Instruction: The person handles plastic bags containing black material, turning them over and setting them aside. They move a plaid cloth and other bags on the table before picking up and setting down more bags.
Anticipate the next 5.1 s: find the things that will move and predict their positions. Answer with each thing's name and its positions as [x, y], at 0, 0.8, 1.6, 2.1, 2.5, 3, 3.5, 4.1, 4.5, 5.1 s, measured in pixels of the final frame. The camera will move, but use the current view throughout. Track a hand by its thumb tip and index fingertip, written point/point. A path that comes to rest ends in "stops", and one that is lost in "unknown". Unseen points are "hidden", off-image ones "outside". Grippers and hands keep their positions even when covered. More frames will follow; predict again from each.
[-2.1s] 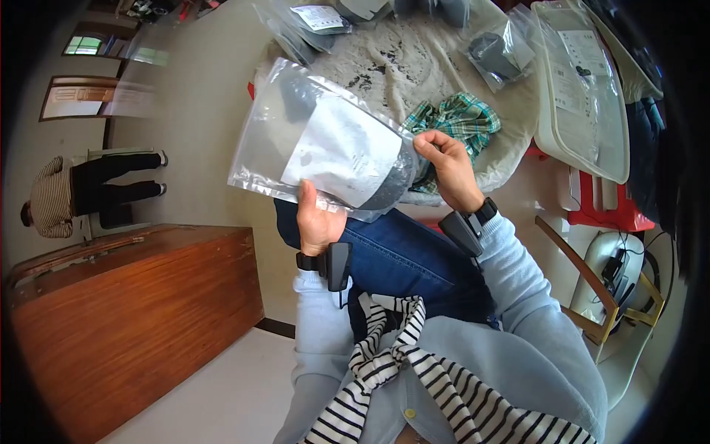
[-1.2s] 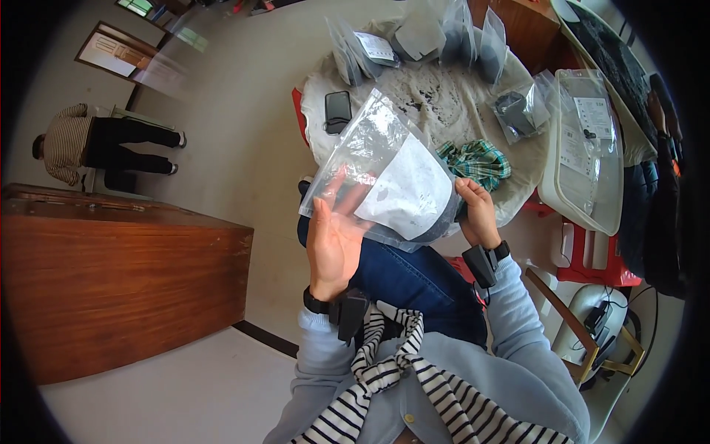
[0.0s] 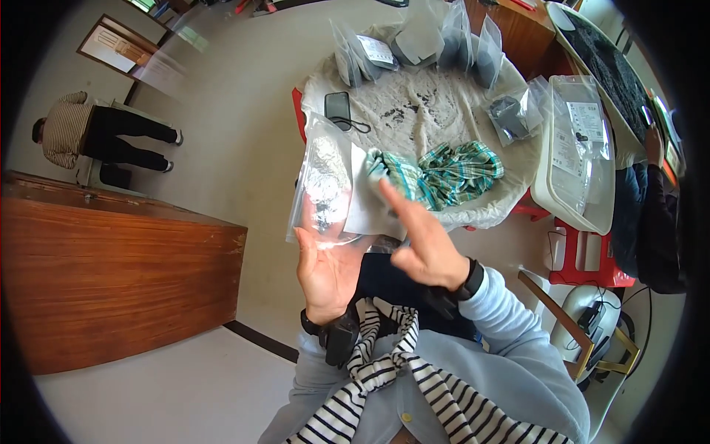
clear labeled plastic bag of black material: [344, 186] [372, 197] [360, 210] [363, 210] [371, 214] [394, 237] [394, 248] [406, 258] [404, 263] [400, 269]
green plaid cloth: [438, 175] [448, 174] [450, 174] [460, 168] [461, 173] [440, 175] stops
left hand: [289, 230]/[312, 189] [387, 270]/[346, 192] [284, 204]/[315, 184] [287, 213]/[317, 186] [290, 219]/[314, 193] [346, 266]/[350, 236] [340, 270]/[340, 268] [355, 286]/[355, 284] [358, 293]/[358, 291] [358, 306]/[352, 300]
right hand: [387, 260]/[391, 180] [396, 238]/[394, 207] [458, 176]/[452, 166] [424, 173]/[432, 132] [516, 149]/[519, 146] [442, 167]/[434, 169] [451, 185]/[448, 190] [465, 199]/[457, 206] [461, 220]/[454, 223] [460, 247]/[435, 255]

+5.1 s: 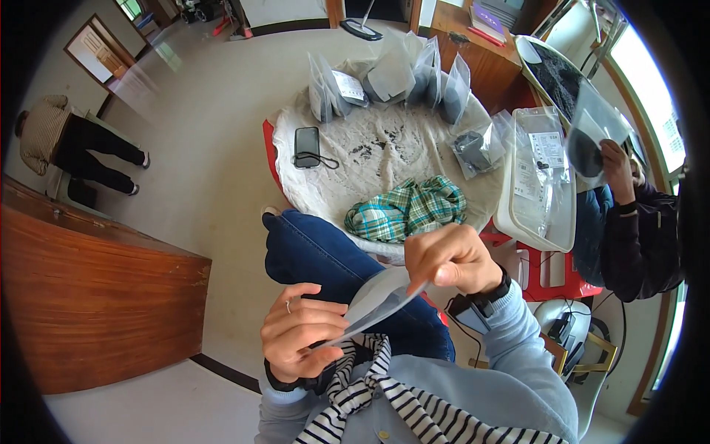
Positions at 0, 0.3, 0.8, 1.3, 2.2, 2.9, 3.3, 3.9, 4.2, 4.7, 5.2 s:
clear labeled plastic bag of black material: [379, 302] [380, 301] [362, 290] [380, 296] [396, 106] [390, 98] stops
clear labeled plastic bag of black material: hidden hidden [447, 136] [447, 136] [447, 136] [447, 136] [466, 137] [373, 200] [303, 170] stops
green plaid cloth: [406, 209] [406, 209] [406, 209] [406, 209] [406, 209] [406, 209] [406, 209] [406, 209] [411, 211] [407, 211] [422, 205]
left hand: [344, 339]/[336, 333] [331, 338]/[325, 329] [310, 322]/[308, 314] [308, 323]/[306, 318] [354, 268]/[355, 263] unknown
right hand: [438, 280]/[413, 288] [445, 312]/[418, 306] [421, 278]/[420, 267] [429, 306]/[426, 296] [420, 95]/[422, 102] [462, 178]/[462, 178] [475, 146]/[473, 148] [406, 155]/[394, 162] [437, 190]/[436, 198] [429, 209]/[426, 213] [431, 198]/[424, 201]

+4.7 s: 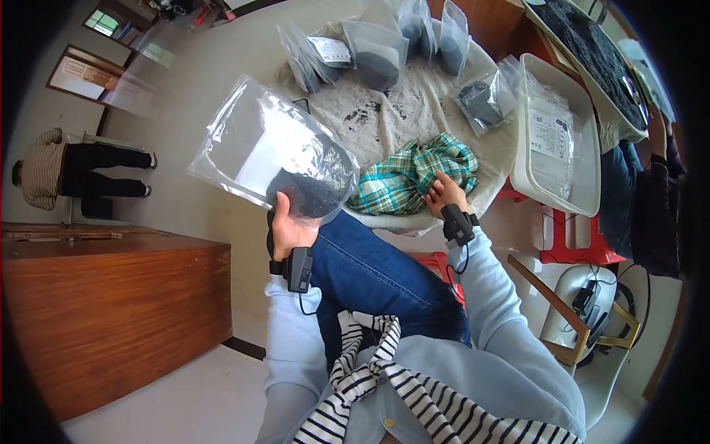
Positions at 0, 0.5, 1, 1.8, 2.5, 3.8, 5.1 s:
clear labeled plastic bag of black material: [280, 153] [283, 156] [287, 158] [295, 193] [290, 184] [304, 142] [327, 175]
green plaid cloth: [413, 176] [415, 176] [415, 178] [419, 180] [418, 179] [399, 179] [428, 169]
left hand: [273, 193]/[297, 170] [276, 200]/[297, 175] [278, 205]/[298, 177] [309, 223]/[313, 193] [323, 223]/[319, 193] [328, 204]/[328, 185] [249, 164]/[277, 146]
right hand: [438, 172]/[435, 176] [430, 166]/[422, 170] [381, 177]/[373, 175] [395, 179]/[371, 178] [394, 177]/[371, 176] [339, 200]/[328, 187] [386, 182]/[374, 185]

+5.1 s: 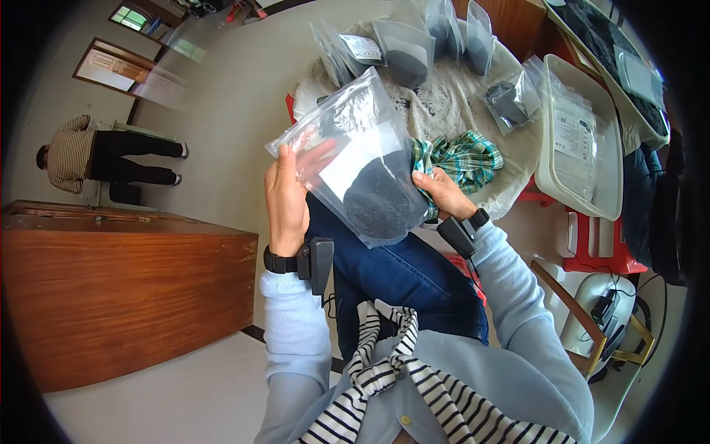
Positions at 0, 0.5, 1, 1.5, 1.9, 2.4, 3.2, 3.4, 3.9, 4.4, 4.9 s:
clear labeled plastic bag of black material: [357, 161] [356, 147] [302, 147] [299, 146] [304, 149] [309, 150] [311, 192] [311, 207] [316, 178] [302, 196] [385, 227]
green plaid cloth: [455, 164] [459, 167] [427, 179] [435, 176] [436, 176] [444, 174] [449, 175] [449, 175] [445, 175] [448, 172] [463, 163]
left hand: [284, 145]/[311, 132] [348, 191]/[372, 182] [320, 190]/[343, 174] [324, 188]/[336, 169] [328, 190]/[345, 167] [319, 194]/[337, 171] [316, 209]/[317, 187] [315, 194]/[319, 174] [342, 227]/[327, 189] [367, 242]/[344, 201] [355, 215]/[345, 184]
right hand: [413, 173]/[402, 176] [427, 147]/[404, 161] [373, 210]/[375, 203] [368, 205]/[360, 207] [376, 216]/[366, 215] [441, 171]/[429, 175] [428, 180]/[412, 189] [419, 190]/[404, 196] [389, 217]/[384, 207] [394, 201]/[386, 198] [425, 193]/[410, 198]

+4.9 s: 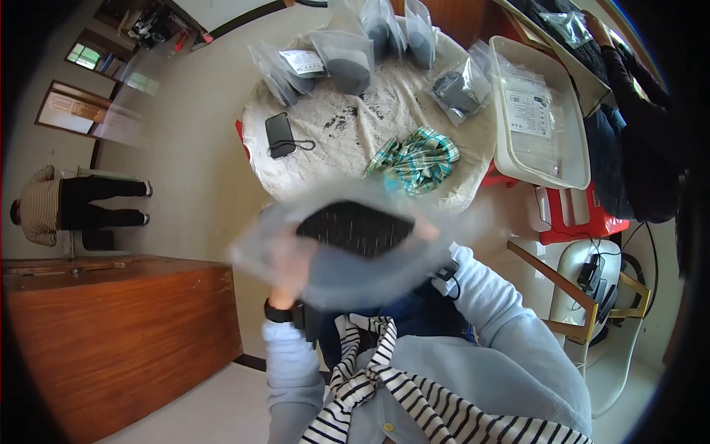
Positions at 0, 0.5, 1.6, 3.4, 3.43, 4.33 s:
clear labeled plastic bag of black material: [346, 242] [279, 176] [267, 194] [283, 199] [281, 201] [342, 212]
green plaid cloth: [416, 163] [402, 174] [389, 180] [387, 183] [386, 184] [382, 141]
left hand: [312, 235]/[299, 206] [301, 213]/[309, 193] [254, 229]/[280, 203] [277, 228]/[310, 204] [277, 228]/[309, 203] [311, 240]/[339, 215]
right hand: [381, 200]/[367, 207] [372, 185]/[366, 188] [391, 177]/[381, 179] [373, 209]/[365, 211] [367, 218]/[358, 218] [400, 204]/[388, 187]

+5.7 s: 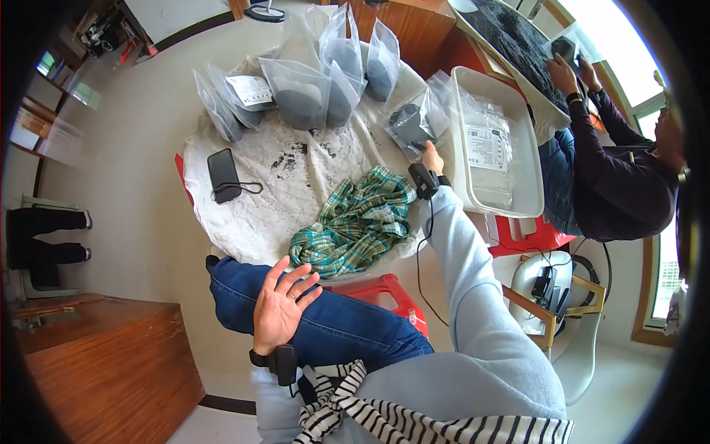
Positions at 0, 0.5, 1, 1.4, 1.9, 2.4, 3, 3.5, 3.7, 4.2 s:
clear labeled plastic bag of black material: [416, 122] [420, 116] [273, 227] [199, 225] [202, 241] [205, 248] [188, 266] [168, 290] [160, 299] [177, 282]
green plaid cloth: [355, 222] [355, 222] [355, 222] [355, 222] [366, 267] [368, 297] [367, 283] [355, 316] [338, 338] [343, 293]
right hand: [426, 137]/[419, 150] [440, 137]/[428, 138] [344, 220]/[337, 232] [410, 192]/[407, 182] [349, 236]/[348, 233] [289, 298]/[282, 291] [296, 263]/[300, 261] [295, 274]/[292, 270] [307, 354]/[300, 352] [363, 173]/[352, 181]

